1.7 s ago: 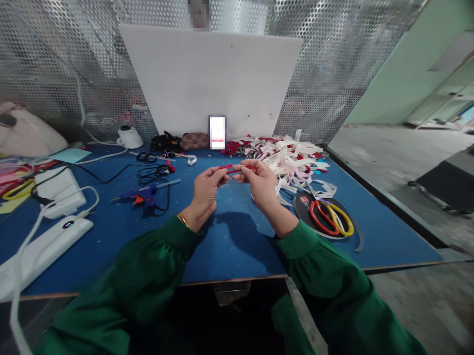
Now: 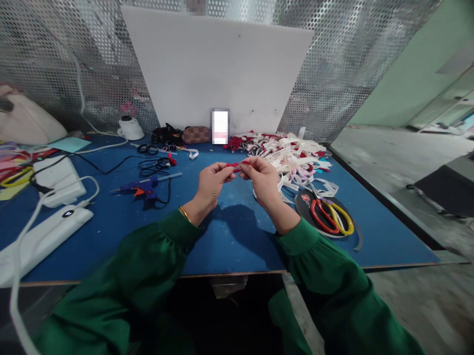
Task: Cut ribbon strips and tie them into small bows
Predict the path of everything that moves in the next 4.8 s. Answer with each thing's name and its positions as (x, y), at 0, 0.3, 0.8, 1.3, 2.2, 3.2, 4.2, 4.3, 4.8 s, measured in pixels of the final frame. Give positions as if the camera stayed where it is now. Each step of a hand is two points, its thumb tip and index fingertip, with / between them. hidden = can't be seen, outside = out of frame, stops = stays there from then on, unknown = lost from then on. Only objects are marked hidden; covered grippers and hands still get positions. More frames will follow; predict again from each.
red ribbon strip: (235, 168) (235, 168) (234, 170) (233, 170) (233, 172) (239, 169) (235, 153) (241, 156) (243, 168)
left hand: (235, 168)/(233, 169) (237, 168)/(234, 170) (234, 162)/(234, 164) (219, 150)/(237, 164) (224, 156)/(240, 169) (238, 163)/(241, 161) (222, 170)/(220, 155) (220, 163)/(218, 152) (250, 181)/(250, 182)
right hand: (241, 163)/(244, 165) (239, 163)/(242, 170) (243, 159)/(241, 166) (238, 164)/(236, 173) (237, 171)/(233, 170) (239, 166)/(242, 171) (258, 154)/(251, 147) (256, 157)/(250, 146) (249, 167)/(244, 148)

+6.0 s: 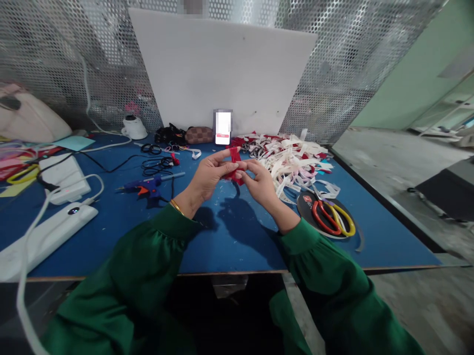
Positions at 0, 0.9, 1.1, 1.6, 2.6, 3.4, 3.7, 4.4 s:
red ribbon strip: (236, 163) (238, 165) (244, 167) (244, 172) (245, 176) (245, 176) (235, 159) (232, 158)
left hand: (240, 165)/(240, 150) (236, 174)/(242, 157) (240, 182)/(251, 168) (244, 182)/(252, 168) (244, 189)/(256, 170) (243, 187)/(256, 170) (239, 168)/(243, 147) (237, 166)/(239, 145)
right hand: (237, 171)/(237, 175) (243, 165)/(240, 170) (253, 157)/(249, 163) (258, 163)/(255, 150) (251, 164)/(242, 164) (250, 165)/(244, 168) (238, 170)/(234, 171) (237, 172)/(235, 179)

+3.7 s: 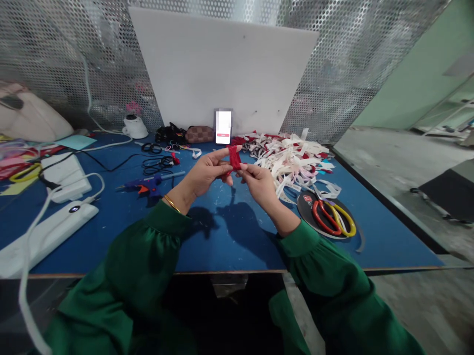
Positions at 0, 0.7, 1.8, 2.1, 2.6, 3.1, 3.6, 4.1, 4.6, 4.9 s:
red ribbon strip: (235, 158) (231, 158) (240, 166) (242, 167) (236, 166) (241, 167) stops
left hand: (238, 167)/(242, 146) (236, 166)/(239, 144) (239, 182)/(248, 173) (238, 186)/(247, 179) (238, 177)/(244, 168) (245, 177)/(250, 160) (244, 172)/(249, 157) (241, 174)/(244, 160) (239, 177)/(246, 163) (239, 178)/(249, 167)
right hand: (238, 169)/(233, 171) (237, 171)/(234, 178) (235, 174)/(233, 178) (231, 179)/(237, 180) (240, 173)/(236, 174) (254, 161)/(250, 154) (242, 167)/(242, 169) (247, 164)/(248, 170) (238, 172)/(232, 175) (241, 171)/(240, 177)

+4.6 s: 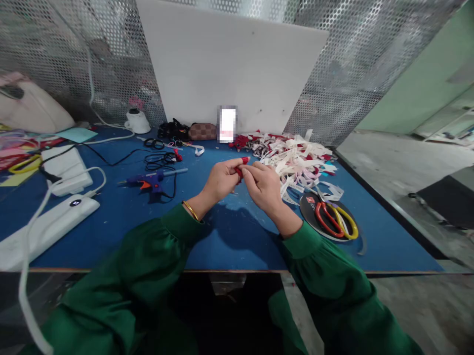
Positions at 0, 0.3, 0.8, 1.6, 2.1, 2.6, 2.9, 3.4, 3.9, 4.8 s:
red ribbon strip: (243, 165) (246, 165) (252, 168) (246, 164) (241, 162) (240, 161) (246, 165) (244, 178) (239, 175) (240, 173)
left hand: (243, 176)/(251, 162) (243, 177)/(253, 166) (253, 180)/(260, 170) (249, 172)/(252, 157) (248, 169)/(249, 157) (242, 164)/(245, 155) (250, 170)/(252, 162) (249, 181)/(252, 177) (238, 159)/(247, 175) unknown
right hand: (244, 171)/(237, 173) (246, 170)/(245, 176) (246, 174)/(245, 165) (248, 169)/(246, 166) (239, 172)/(245, 177) (251, 163)/(254, 170) (258, 156)/(259, 166) (247, 166)/(249, 171) (242, 177)/(242, 182) (243, 171)/(247, 177)

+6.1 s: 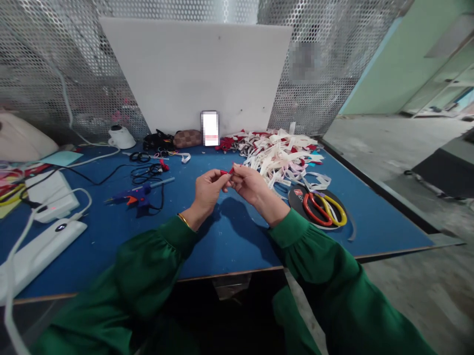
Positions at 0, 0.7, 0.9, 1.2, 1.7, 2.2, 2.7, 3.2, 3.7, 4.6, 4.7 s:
left hand: (232, 174)/(230, 178) (223, 167)/(220, 171) (224, 167)/(221, 172) (225, 168)/(222, 172) (228, 171)/(225, 175) (230, 174)/(226, 177) (228, 173)/(227, 175) (227, 170)/(225, 174) (225, 172)/(225, 173) (227, 172)/(234, 169) (228, 174)/(234, 167)
right hand: (231, 162)/(237, 169) (231, 165)/(235, 169) (230, 165)/(233, 166) (230, 165)/(232, 165) (232, 164)/(233, 168) (228, 168)/(233, 169) (229, 168)/(228, 173) (231, 172)/(225, 172) (231, 172)/(227, 173) stops

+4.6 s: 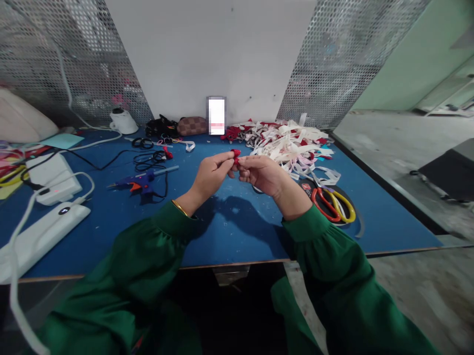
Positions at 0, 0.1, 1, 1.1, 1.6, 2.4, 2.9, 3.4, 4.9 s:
left hand: (234, 161)/(241, 159) (235, 164)/(241, 157) (241, 161)/(232, 160) (240, 162)/(232, 162) (237, 155)/(231, 162) (229, 150)/(223, 157) (232, 150)/(229, 157) (231, 151)/(228, 161) (226, 149)/(224, 160)

